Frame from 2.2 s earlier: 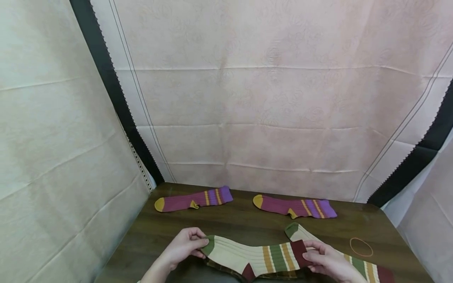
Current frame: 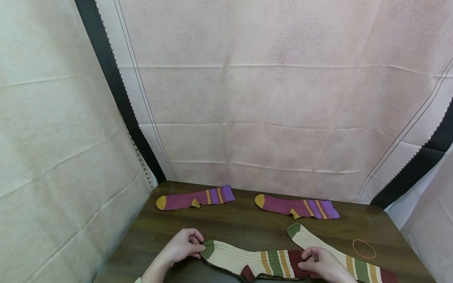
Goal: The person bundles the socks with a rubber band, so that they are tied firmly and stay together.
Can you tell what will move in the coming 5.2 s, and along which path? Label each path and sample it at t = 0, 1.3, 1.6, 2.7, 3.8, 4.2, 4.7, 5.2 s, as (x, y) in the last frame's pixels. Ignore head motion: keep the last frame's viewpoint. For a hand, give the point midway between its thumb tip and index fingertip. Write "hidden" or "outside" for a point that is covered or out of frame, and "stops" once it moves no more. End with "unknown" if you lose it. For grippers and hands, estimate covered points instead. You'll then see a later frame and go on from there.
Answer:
cream sock with green and yellow stripes: (340, 257) (341, 260) (339, 259) (306, 245) (293, 240) stops
left hand: (202, 246) (215, 228) (217, 229) (234, 224) (246, 227) stops
right hand: (299, 262) (301, 230) (297, 230) (269, 226) (258, 227) (259, 226) (265, 223) (296, 227)

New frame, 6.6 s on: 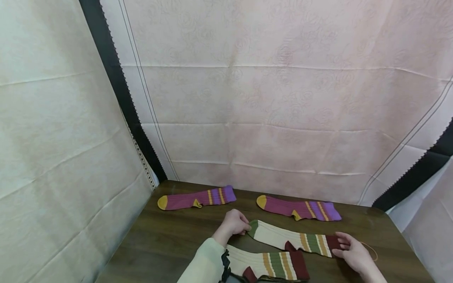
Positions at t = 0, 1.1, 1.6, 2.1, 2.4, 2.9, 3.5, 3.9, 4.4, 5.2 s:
cream sock with green and yellow stripes: (294, 239) (293, 240) (294, 240) (293, 239) (292, 239) (288, 235) (281, 227) (276, 225) (269, 234) (257, 256)
left hand: (248, 228) (248, 228) (248, 228) (248, 227) (247, 227) (244, 225) (241, 214) (233, 211) (224, 217) (212, 231)
right hand: (333, 243) (334, 248) (334, 248) (333, 243) (331, 238) (328, 229) (323, 223) (320, 224) (314, 229) (303, 246)

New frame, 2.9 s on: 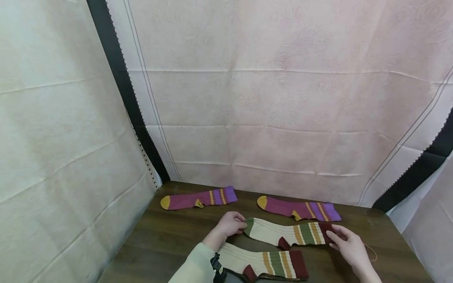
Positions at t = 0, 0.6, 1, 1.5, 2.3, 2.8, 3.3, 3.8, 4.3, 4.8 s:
cream sock with green and yellow stripes: (287, 234) (280, 226) (275, 224) (268, 233) (257, 254) (257, 257) stops
left hand: (245, 224) (241, 213) (233, 211) (224, 216) (213, 229) (214, 234) (213, 238) (212, 242) (210, 240) (208, 245)
right hand: (327, 229) (322, 223) (319, 224) (313, 228) (302, 245) (302, 249) (300, 251) (299, 256) (300, 260) (300, 262)

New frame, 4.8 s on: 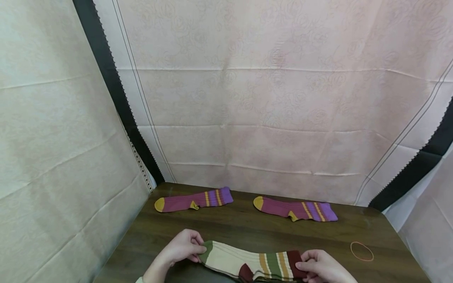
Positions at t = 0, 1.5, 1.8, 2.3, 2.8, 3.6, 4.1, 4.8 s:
left hand: (203, 249) (201, 248) (201, 248) (201, 243) (201, 231) (207, 225) (207, 225) (214, 225)
right hand: (297, 264) (299, 265) (299, 264) (296, 246) (284, 218) (282, 206) (280, 210) (278, 219)

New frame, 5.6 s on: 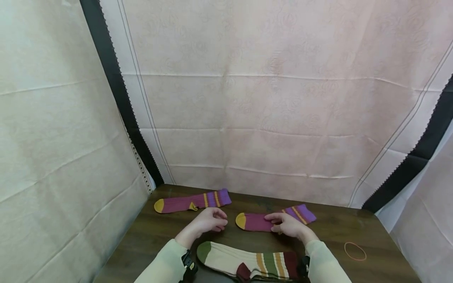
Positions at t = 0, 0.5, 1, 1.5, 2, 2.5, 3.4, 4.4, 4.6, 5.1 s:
magenta and purple sock with yellow toe: (276, 221) (268, 225) (265, 227) stops
left hand: (225, 221) (229, 223) (227, 229) (226, 230) (226, 230) (227, 230) (227, 230) (227, 230) (227, 230) (228, 225)
right hand: (267, 224) (260, 228) (256, 230) (257, 229) (274, 213) (292, 212) (295, 215) stops

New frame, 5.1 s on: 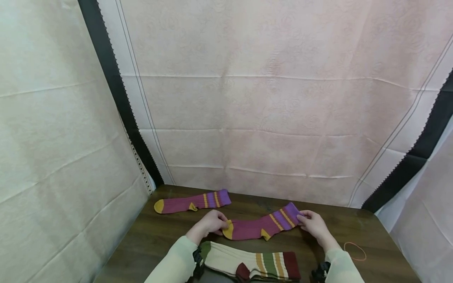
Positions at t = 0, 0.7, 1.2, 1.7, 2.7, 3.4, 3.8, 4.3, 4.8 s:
magenta and purple sock with yellow toe: (263, 226) (261, 226) (259, 224) (255, 228) (252, 241) (248, 258) stops
left hand: (227, 226) (225, 217) (221, 212) (215, 212) (210, 220) (206, 235) (205, 240) (202, 245) (200, 238)
right hand: (296, 215) (297, 216) (298, 216) (298, 224) (299, 236) (294, 255) (292, 264) (294, 268) (296, 262)

